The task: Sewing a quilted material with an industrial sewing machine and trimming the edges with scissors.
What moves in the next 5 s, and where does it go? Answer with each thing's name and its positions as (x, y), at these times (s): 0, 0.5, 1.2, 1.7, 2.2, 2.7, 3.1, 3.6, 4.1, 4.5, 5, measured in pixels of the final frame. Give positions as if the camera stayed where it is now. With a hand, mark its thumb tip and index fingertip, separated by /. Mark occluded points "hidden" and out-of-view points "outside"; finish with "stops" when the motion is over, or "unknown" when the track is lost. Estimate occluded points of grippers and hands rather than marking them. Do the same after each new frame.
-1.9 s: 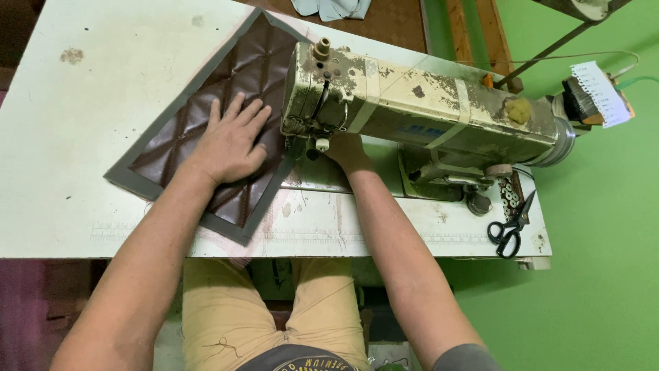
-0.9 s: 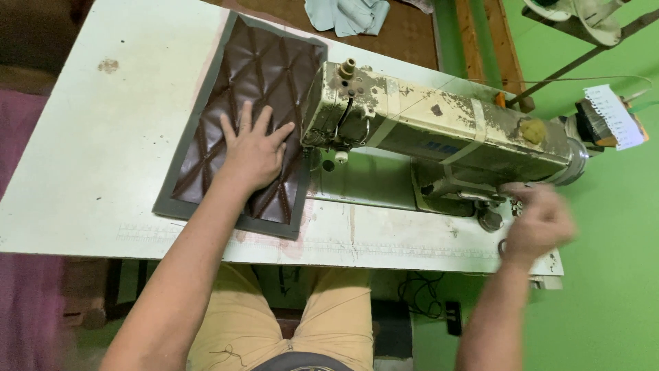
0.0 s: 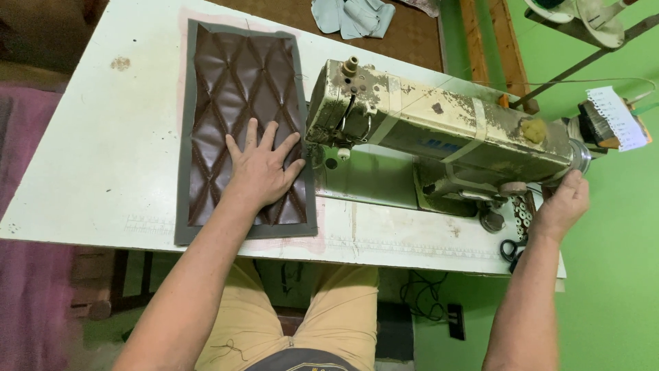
brown quilted panel: (245, 130) (242, 131) (162, 161) (169, 181) (167, 181) (162, 184) (159, 183) (143, 170) (127, 159) (133, 160) (134, 158)
black scissors: (517, 248) (517, 248) (517, 248) (531, 250) (534, 254) (373, 292) (281, 251) (304, 261) (299, 308) (279, 273) (281, 274)
left hand: (303, 161)/(298, 135) (301, 158)/(292, 132) (239, 187)/(226, 155) (240, 230)/(231, 194) (218, 286)/(244, 253) (229, 288)/(235, 260) (232, 286)/(241, 262) (243, 268)/(242, 252) (244, 231)/(245, 221) (244, 241)/(247, 234) (246, 241)/(249, 238)
right hand: (579, 172)/(566, 186) (583, 174)/(568, 183) (574, 135)/(587, 159) (542, 230)/(538, 247) (525, 257)/(531, 273) (395, 299)/(379, 300) (293, 261)/(288, 272) (317, 277)/(311, 285) (311, 335)/(307, 338) (288, 299)/(290, 302) (286, 300)/(291, 300)

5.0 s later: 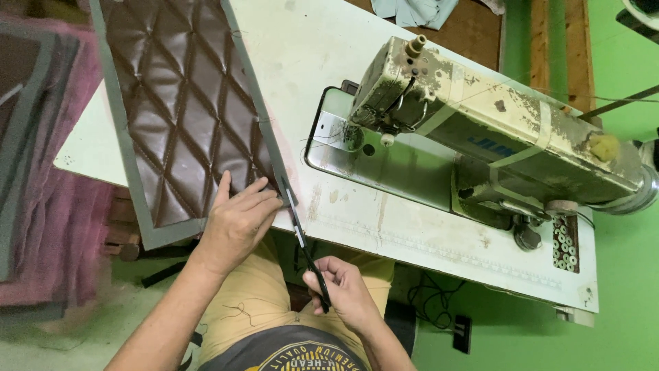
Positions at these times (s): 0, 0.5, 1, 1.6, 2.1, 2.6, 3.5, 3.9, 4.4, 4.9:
brown quilted panel: (183, 108) (201, 125) (208, 142) (226, 146) (229, 150) (239, 168) (235, 166) (234, 167) (237, 187) (245, 205)
black scissors: (304, 247) (303, 238) (309, 236) (316, 230) (316, 228) (322, 223) (318, 220) (317, 217) (317, 216) (322, 215)
left hand: (275, 209)/(279, 206) (284, 229)/(289, 224) (289, 249)/(298, 241) (301, 264)/(312, 257) (300, 268)/(312, 260) (306, 291)/(318, 285) (303, 296)/(317, 285) (299, 297)/(316, 286) (305, 325)/(315, 312) (306, 347)/(319, 341)
right hand: (304, 274)/(309, 275) (304, 267)/(307, 269) (306, 259)/(308, 264) (312, 251)/(316, 258) (310, 251)/(311, 253) (314, 242)/(318, 251) (315, 242)/(319, 254) (312, 244)/(314, 248) (312, 242)/(315, 250) (317, 234)/(319, 244)

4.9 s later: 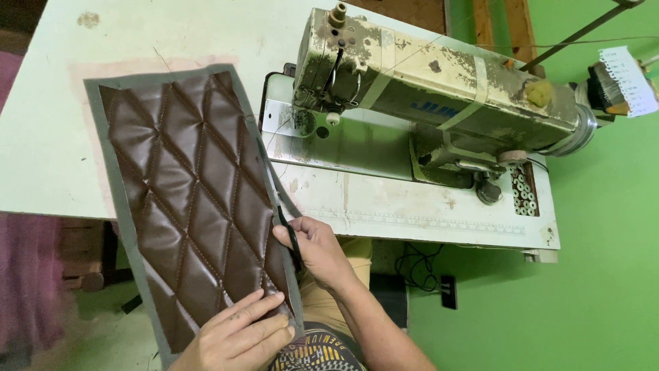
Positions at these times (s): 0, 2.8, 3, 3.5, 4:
brown quilted panel: (191, 211) hidden (204, 240) stops
black scissors: (280, 206) (278, 167) (279, 165) (277, 165) (283, 157)
right hand: (278, 227)/(283, 236) (273, 175)/(289, 195) (276, 173)/(280, 191) (276, 178)/(283, 188) (284, 164)/(281, 181)

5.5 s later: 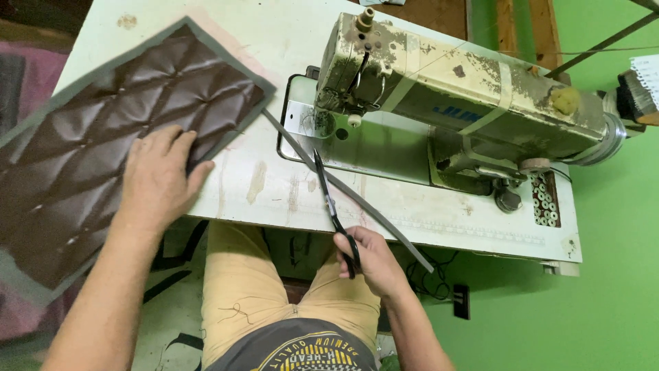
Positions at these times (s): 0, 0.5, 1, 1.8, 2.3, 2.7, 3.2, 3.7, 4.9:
brown quilted panel: (111, 157) (137, 153) (141, 154) (150, 160) (146, 162) (148, 161) (157, 158) (154, 158) (166, 153)
black scissors: (334, 214) (377, 232) (341, 217) (323, 189) (312, 196) (296, 201) (297, 201) (289, 196) (286, 191)
left hand: (211, 166)/(193, 133) (233, 181)/(216, 151) (245, 118)/(244, 106) (235, 116)/(235, 116) (218, 95)/(228, 100) (215, 102)/(214, 103) (223, 137)/(217, 137) (213, 130)/(212, 134) (217, 152)/(214, 152)
right hand: (333, 235)/(334, 244) (373, 261)/(375, 259) (345, 260)/(352, 252) (330, 238)/(343, 218) (323, 242)/(335, 215) (312, 246)/(323, 219) (314, 244)/(325, 221) (309, 237)/(315, 213) (313, 225)/(320, 218)

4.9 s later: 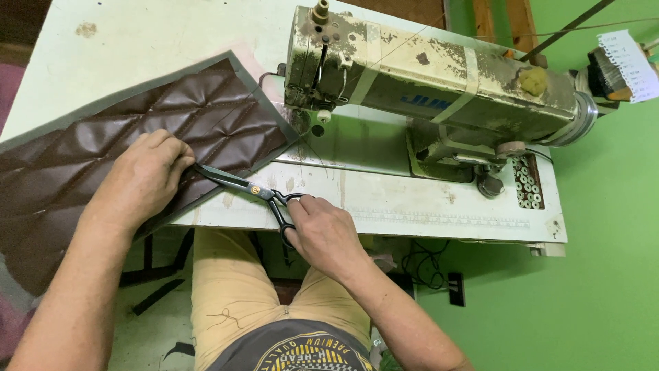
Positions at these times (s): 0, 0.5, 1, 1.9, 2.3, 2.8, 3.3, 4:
brown quilted panel: (134, 163) (133, 162) (107, 179) (102, 191) (104, 195) (104, 197) (116, 208) (128, 226)
black scissors: (262, 193) (283, 186) (287, 200) (294, 242) (287, 232) (288, 236) (291, 233) (297, 237)
left hand: (188, 158)/(186, 159) (121, 153)/(127, 153) (161, 171)/(136, 136) (222, 203)/(251, 180) (225, 207)/(255, 190) (263, 213)/(254, 187) (257, 221)/(271, 205) (267, 244)/(283, 225)
right hand: (292, 226)/(298, 217) (302, 223)/(309, 212) (293, 239)/(313, 232) (305, 274)/(302, 278) (293, 258)/(298, 264) (293, 269)/(300, 273) (293, 260)/(299, 268) (296, 256)/(301, 266)

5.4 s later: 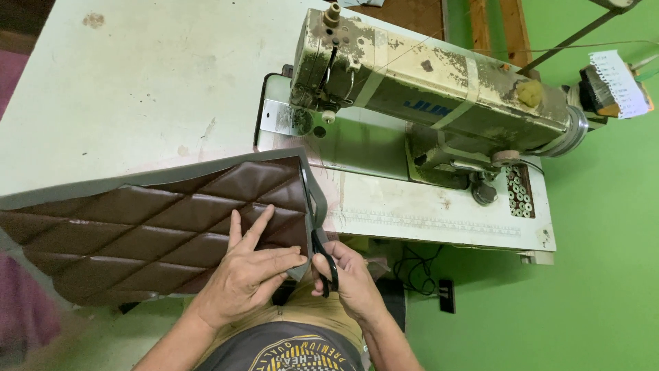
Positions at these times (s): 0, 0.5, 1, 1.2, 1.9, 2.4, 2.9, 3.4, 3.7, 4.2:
brown quilted panel: (165, 232) (176, 235) (129, 225) (138, 195) (151, 149) (206, 116) (205, 120) stops
black scissors: (317, 235) (324, 227) (349, 222) (349, 227) (347, 247) (334, 276) (325, 280) (315, 255) (313, 250) (314, 249)
short gray foam strip: (320, 201) (320, 201) (360, 150) (352, 163) stops
left hand: (286, 270)/(302, 259) (285, 280)/(304, 277) (247, 238)/(268, 249) (257, 187)/(266, 211) (278, 231)/(271, 199) (270, 234)/(284, 195) (251, 215)/(292, 198) stops
right hand: (316, 255)/(312, 257) (331, 252)/(321, 253) (351, 244)/(352, 246) (355, 253)/(357, 259) (356, 278)/(353, 278) (348, 308)/(343, 310) (338, 312)/(331, 313) (320, 284)/(323, 288) (318, 276)/(316, 279) (318, 275)/(316, 278)

